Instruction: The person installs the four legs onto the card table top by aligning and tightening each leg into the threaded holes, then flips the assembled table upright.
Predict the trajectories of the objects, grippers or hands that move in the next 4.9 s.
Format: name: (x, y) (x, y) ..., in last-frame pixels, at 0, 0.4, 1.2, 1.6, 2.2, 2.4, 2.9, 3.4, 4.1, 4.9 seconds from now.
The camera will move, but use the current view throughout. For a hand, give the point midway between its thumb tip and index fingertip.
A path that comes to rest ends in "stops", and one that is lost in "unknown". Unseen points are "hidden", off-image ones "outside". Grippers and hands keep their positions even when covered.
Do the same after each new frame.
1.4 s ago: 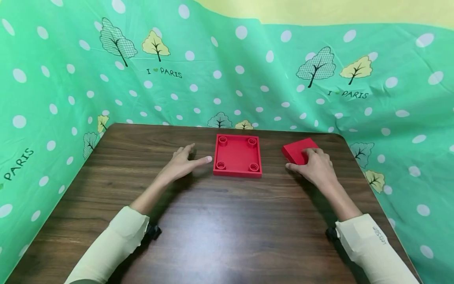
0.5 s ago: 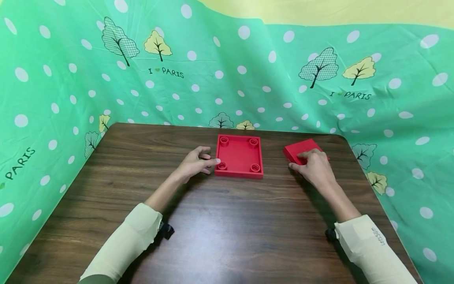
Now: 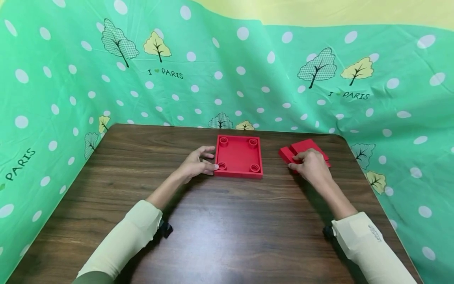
red square table leg: (289, 158) (289, 158) (285, 160) (282, 159) (281, 159) (281, 159) (274, 147) (268, 144) (257, 138) (247, 133)
right hand: (301, 162) (299, 163) (294, 161) (292, 161) (292, 162) (292, 162) (284, 149) (277, 144) (266, 137) (256, 133)

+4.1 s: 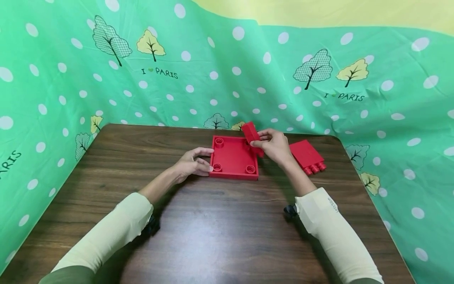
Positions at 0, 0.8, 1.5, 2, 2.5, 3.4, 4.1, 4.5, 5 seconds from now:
red square table leg: (253, 139) (242, 134) (232, 133) (229, 132) (226, 129) (222, 128) (219, 131) stops
right hand: (262, 138) (252, 134) (241, 133) (236, 131) (233, 129) (229, 127) (227, 130) stops

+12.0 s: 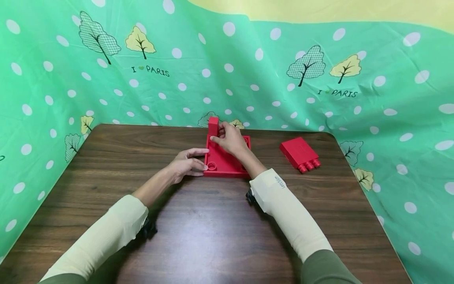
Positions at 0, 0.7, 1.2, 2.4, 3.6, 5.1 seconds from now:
right hand: (221, 134) (234, 135) (250, 137) (286, 142) (303, 150) (291, 152)

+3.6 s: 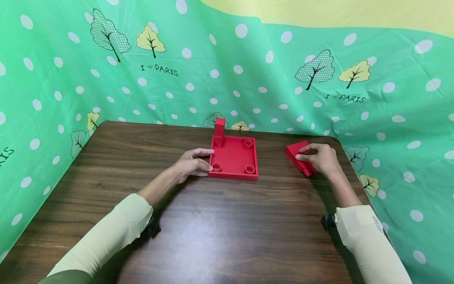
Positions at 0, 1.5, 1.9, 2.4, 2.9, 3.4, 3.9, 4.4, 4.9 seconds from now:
red square table leg: (295, 159) (290, 160) (289, 159) (285, 161) (282, 155) (277, 146) (270, 140) (262, 139) (257, 137)
right hand: (308, 154) (297, 155) (295, 155) (290, 158) (288, 152) (284, 143) (276, 135) (269, 131) (264, 131)

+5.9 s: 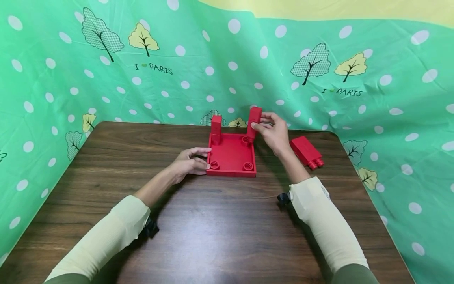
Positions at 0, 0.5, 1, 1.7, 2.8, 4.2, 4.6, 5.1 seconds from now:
right hand: (263, 118) (259, 119) (259, 123) (259, 124) (256, 126) stops

